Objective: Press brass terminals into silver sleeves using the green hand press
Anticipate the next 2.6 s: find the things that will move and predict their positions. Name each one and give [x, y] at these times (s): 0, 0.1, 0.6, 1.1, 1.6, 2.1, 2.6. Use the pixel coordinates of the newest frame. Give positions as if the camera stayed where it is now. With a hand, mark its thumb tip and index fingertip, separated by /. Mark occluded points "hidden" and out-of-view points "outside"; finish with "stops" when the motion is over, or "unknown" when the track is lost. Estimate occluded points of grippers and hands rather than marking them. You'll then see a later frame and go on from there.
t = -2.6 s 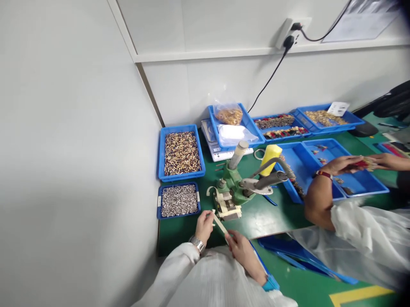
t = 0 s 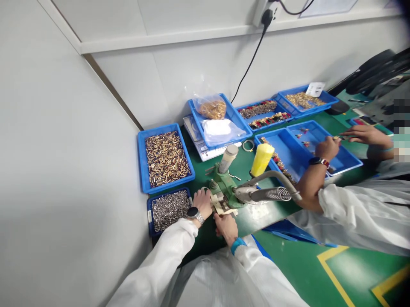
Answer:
left hand: [211, 204]/[210, 197] [211, 206]/[209, 199] [210, 209]/[206, 196] [213, 214]/[213, 212] [212, 217]/[213, 214] [214, 216]/[215, 215] [215, 215]/[216, 216]

